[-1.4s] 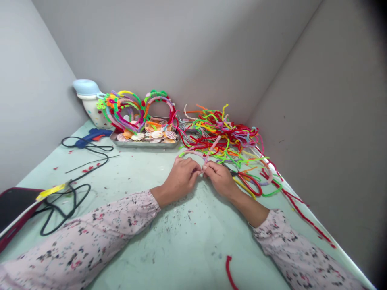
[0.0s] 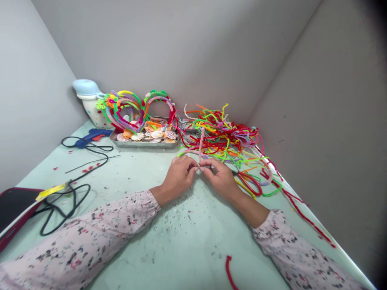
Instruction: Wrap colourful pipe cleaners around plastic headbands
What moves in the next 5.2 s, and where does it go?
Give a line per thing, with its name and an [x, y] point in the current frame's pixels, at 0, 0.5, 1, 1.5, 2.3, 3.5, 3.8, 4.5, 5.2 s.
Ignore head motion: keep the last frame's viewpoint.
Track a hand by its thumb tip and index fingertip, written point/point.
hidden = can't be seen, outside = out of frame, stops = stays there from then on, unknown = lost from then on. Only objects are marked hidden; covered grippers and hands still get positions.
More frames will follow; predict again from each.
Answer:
light pink pipe cleaner: [201, 148] [193, 152] [191, 151] [190, 157] [195, 167] [198, 170] stops
right hand: [202, 168]/[199, 165] [202, 168]/[198, 166] [201, 168]/[198, 166] [201, 168]/[199, 167] [201, 168]/[199, 168] [201, 168]/[199, 169] [201, 168]/[199, 169] [202, 168]/[200, 171] [203, 168]/[201, 173]

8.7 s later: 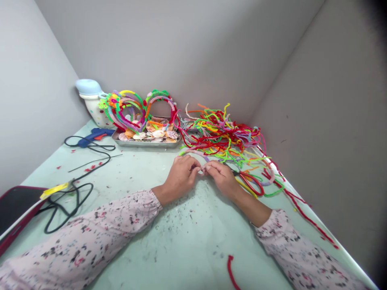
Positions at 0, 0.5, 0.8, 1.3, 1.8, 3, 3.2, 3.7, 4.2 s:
right hand: [207, 167]/[203, 173] [206, 169]/[202, 172] [205, 170]/[201, 171] [203, 170]/[199, 170] [202, 169]/[200, 165] stops

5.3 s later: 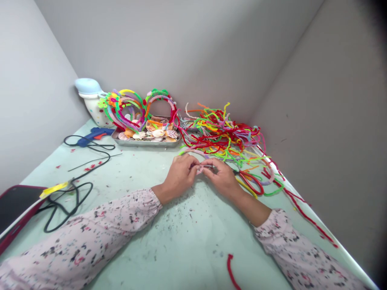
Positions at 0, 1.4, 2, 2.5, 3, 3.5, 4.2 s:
light pink pipe cleaner: [200, 168] [201, 169] [201, 169] [203, 167] [211, 177] stops

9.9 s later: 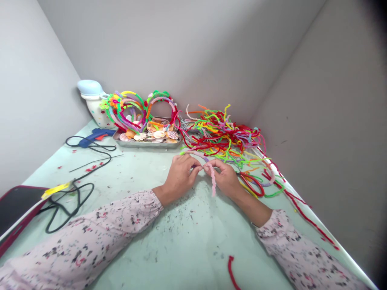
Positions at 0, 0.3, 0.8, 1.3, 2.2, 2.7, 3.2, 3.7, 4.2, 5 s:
light pink pipe cleaner: [213, 176] [216, 174] [215, 175] [217, 170] [217, 167] [217, 160] [216, 158] [216, 157] [214, 156] [215, 163]

